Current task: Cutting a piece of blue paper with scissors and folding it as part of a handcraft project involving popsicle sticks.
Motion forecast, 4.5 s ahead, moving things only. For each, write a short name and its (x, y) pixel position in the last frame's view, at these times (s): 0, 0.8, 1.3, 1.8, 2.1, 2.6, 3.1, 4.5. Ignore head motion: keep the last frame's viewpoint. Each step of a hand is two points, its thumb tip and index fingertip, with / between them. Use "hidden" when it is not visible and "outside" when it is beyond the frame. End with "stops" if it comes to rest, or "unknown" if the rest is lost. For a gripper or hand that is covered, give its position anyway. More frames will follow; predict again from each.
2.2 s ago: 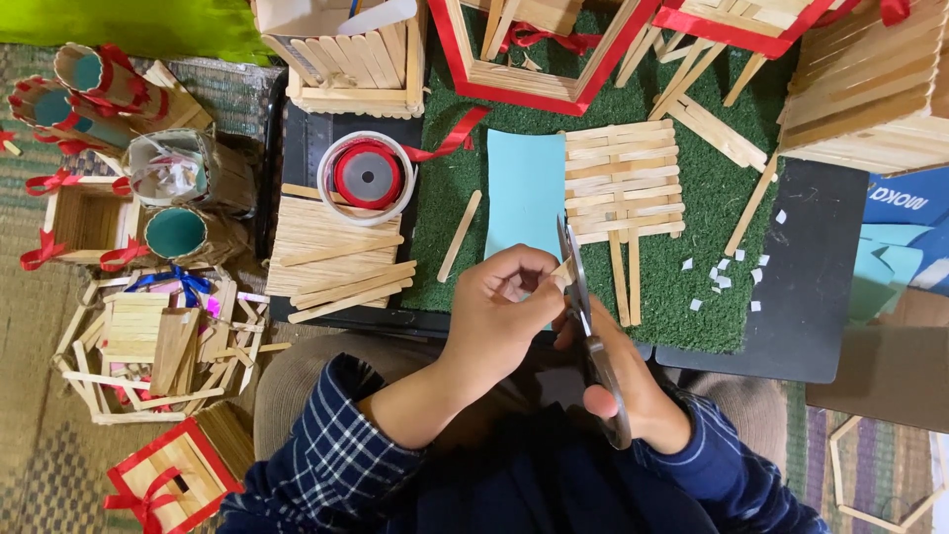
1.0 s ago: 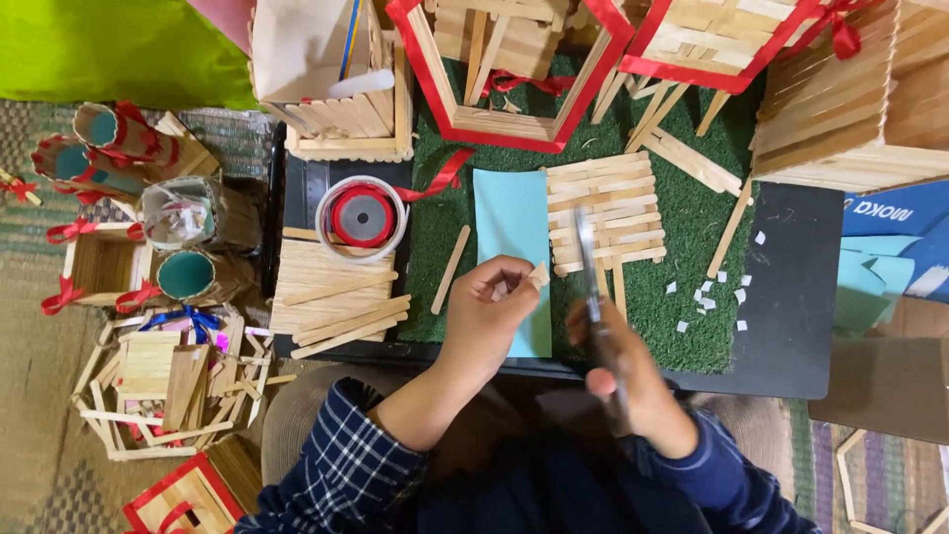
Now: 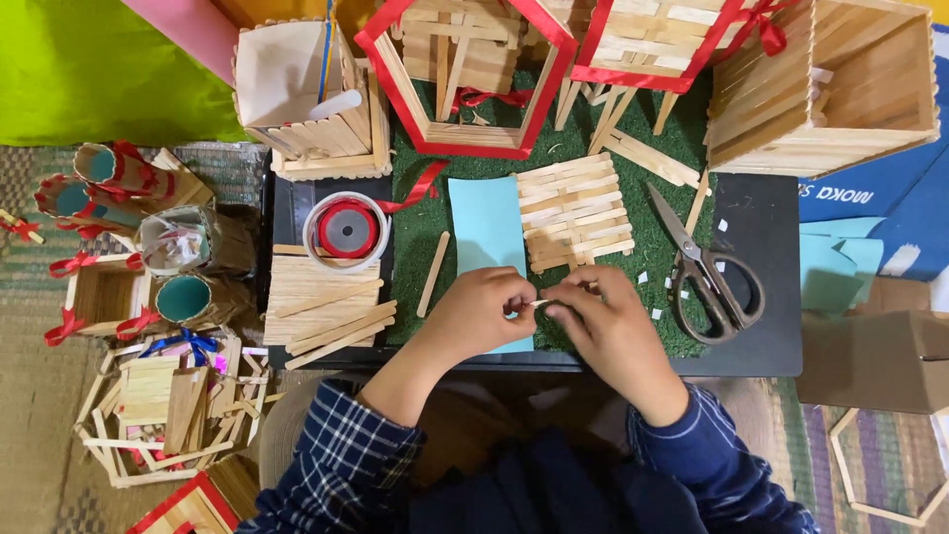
light blue paper strip: (491, 255) (491, 255) (491, 255) (491, 255) (491, 255) (489, 264) (510, 245) (524, 225)
small petal-shaped popsicle stick piece: (541, 303) (534, 302) (550, 296) (556, 293) (550, 297) (533, 292) (528, 296) (568, 284)
left hand: (527, 307)/(525, 311) (525, 299)/(534, 303) (539, 300)/(557, 289) (540, 304)/(551, 280) (535, 301)/(548, 292) (462, 277)/(446, 277) (476, 264)/(472, 270) (519, 282)/(509, 219)
right hand: (551, 305)/(549, 295) (541, 312)/(539, 309) (556, 308)/(555, 317) (559, 305)/(558, 315) (554, 309)/(556, 317) (538, 305)/(539, 306) (537, 302)/(535, 299) (571, 293)/(568, 301)

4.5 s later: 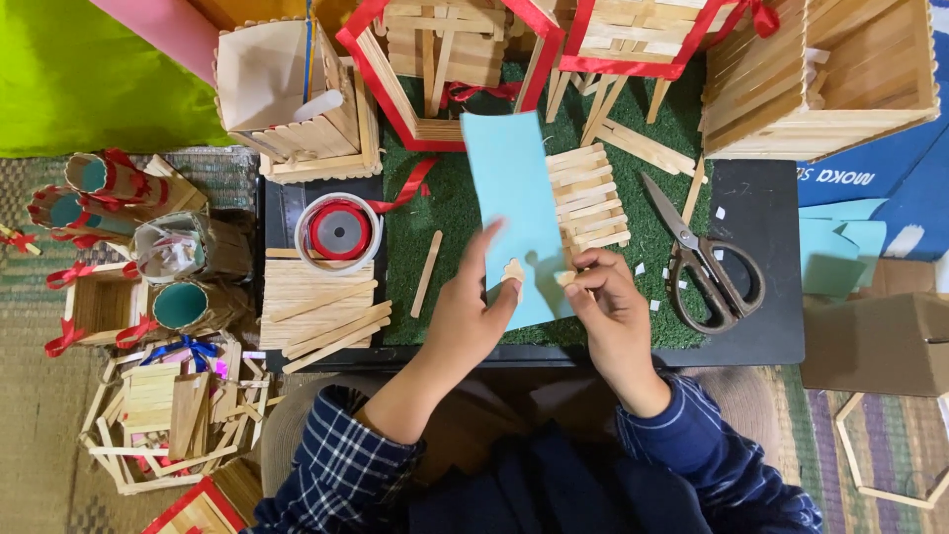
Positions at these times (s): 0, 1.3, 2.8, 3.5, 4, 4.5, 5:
small petal-shaped popsicle stick piece: (565, 277) (554, 274) (539, 269) stops
left hand: (514, 277)/(501, 214) (524, 283)/(531, 252) (530, 282)/(531, 246) (529, 281)/(532, 252) stops
right hand: (568, 286)/(565, 294) (557, 281)/(557, 286) (547, 274)/(550, 285) (545, 274)/(546, 285) stops

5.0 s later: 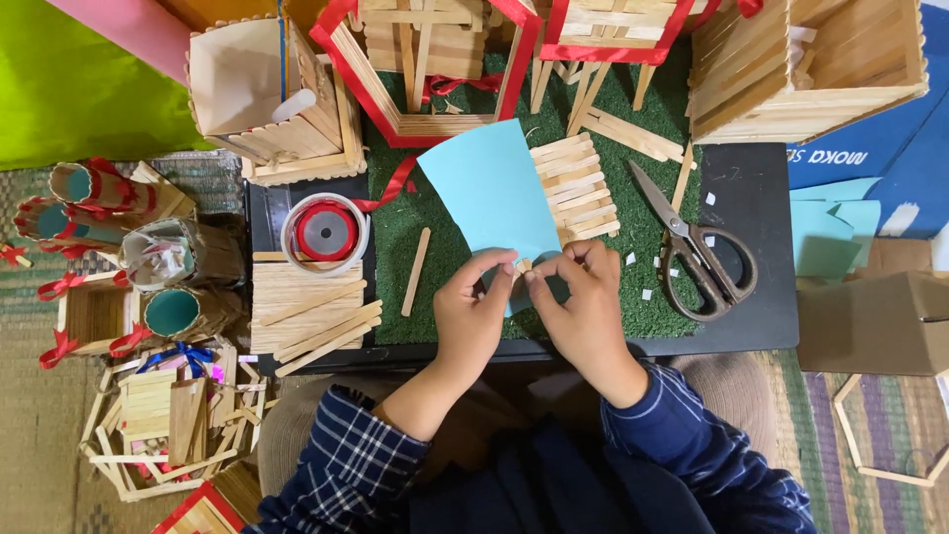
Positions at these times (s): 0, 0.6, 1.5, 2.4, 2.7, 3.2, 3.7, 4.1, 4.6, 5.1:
light blue paper strip: (498, 211) (494, 212) (474, 208) (493, 219) (503, 215) (521, 229) (521, 233) (516, 241) (530, 246) (533, 242)
small petal-shaped popsicle stick piece: (523, 267) (526, 267) (566, 241) (617, 227) (536, 271) hidden hidden hidden hidden hidden
left hand: (508, 266)/(516, 252) (515, 270)/(519, 252) (476, 246)/(485, 233) (497, 262)/(505, 239) (511, 274)/(526, 258) (517, 275)/(525, 274) (513, 273)/(523, 273) (514, 274)/(519, 271) (526, 279)/(533, 270) (517, 282)/(533, 253)
right hand: (530, 273)/(536, 279) (531, 272)/(537, 282) (572, 252)/(568, 256) (622, 233)/(623, 241) (544, 278)/(548, 282) (549, 273)/(545, 271) (562, 262)/(563, 269) (598, 244)/(601, 235) (541, 280)/(533, 264) (576, 272)/(557, 265)

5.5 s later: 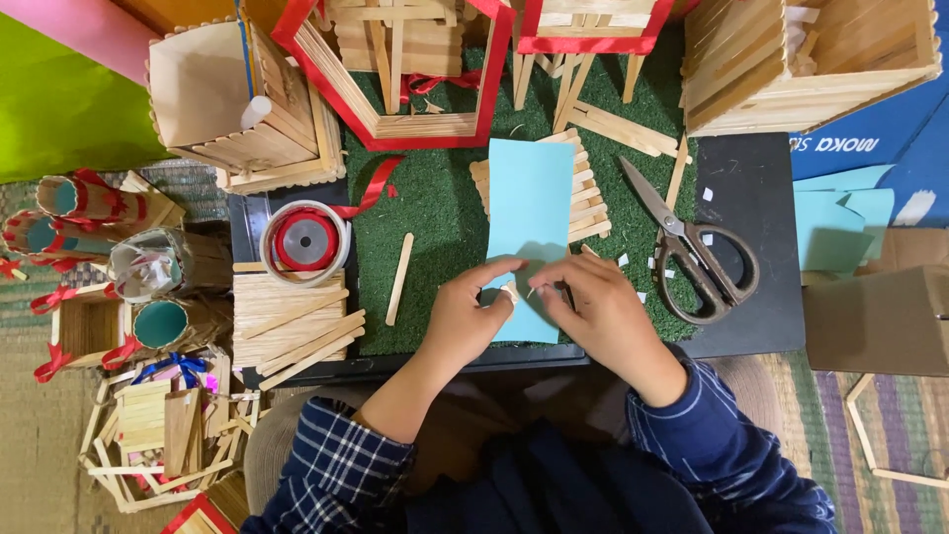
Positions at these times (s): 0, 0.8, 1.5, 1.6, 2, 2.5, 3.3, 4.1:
right hand: (544, 287)/(533, 280) (535, 295)/(528, 271) (538, 296)/(542, 273) (537, 296)/(541, 273) (532, 292)/(539, 280) (533, 288)/(531, 288) (533, 288)/(531, 287) (600, 243)/(598, 242)

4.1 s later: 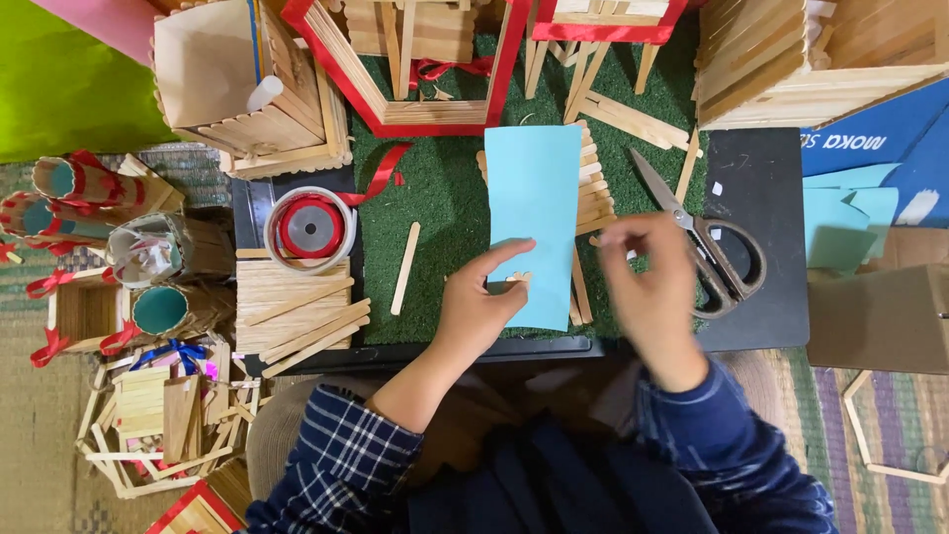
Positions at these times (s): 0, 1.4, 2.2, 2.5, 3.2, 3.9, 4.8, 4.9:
light blue paper strip: (532, 225) (523, 246) (533, 241) (534, 241) (532, 237) (526, 241) stops
small popsicle stick sliver: (596, 240) (563, 294) (531, 290) (529, 289) (530, 288) (530, 286) (537, 295) (537, 294)
left hand: (519, 286)/(529, 240) (511, 299)/(528, 271) (518, 289)/(535, 254) stops
right hand: (609, 236)/(607, 236) (579, 299)/(570, 289) (543, 295)/(538, 285) (542, 294)/(540, 286) (541, 287)/(542, 283) (542, 287)/(541, 282) (549, 298)/(551, 292) (548, 297)/(550, 293)

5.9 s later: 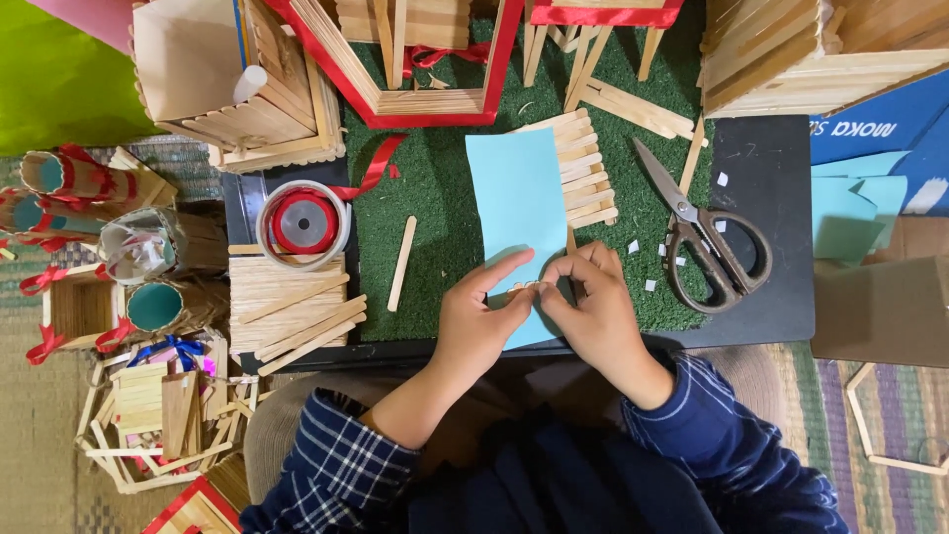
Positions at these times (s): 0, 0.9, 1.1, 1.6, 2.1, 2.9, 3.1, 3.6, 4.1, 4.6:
light blue paper strip: (523, 233) (524, 235) (525, 234) (523, 233) (524, 229) (527, 223) (529, 223) (517, 235) (490, 234) (497, 238)
left hand: (529, 293)/(526, 247) (535, 292)/(530, 248) (535, 293)/(533, 249) (532, 296)/(528, 250) (531, 295)/(528, 251) (520, 289)/(534, 248) (529, 288)/(536, 248) (526, 279)/(536, 249) (512, 282)/(524, 240) (526, 295)/(535, 248)
right hand: (544, 287)/(546, 289) (547, 292)/(550, 290) (546, 292)/(550, 290) (546, 290)/(550, 290) (544, 292)/(549, 287) (547, 277)/(569, 227) (545, 278)/(578, 220) (557, 272)/(589, 208) (545, 277)/(567, 209) (547, 290)/(553, 228)

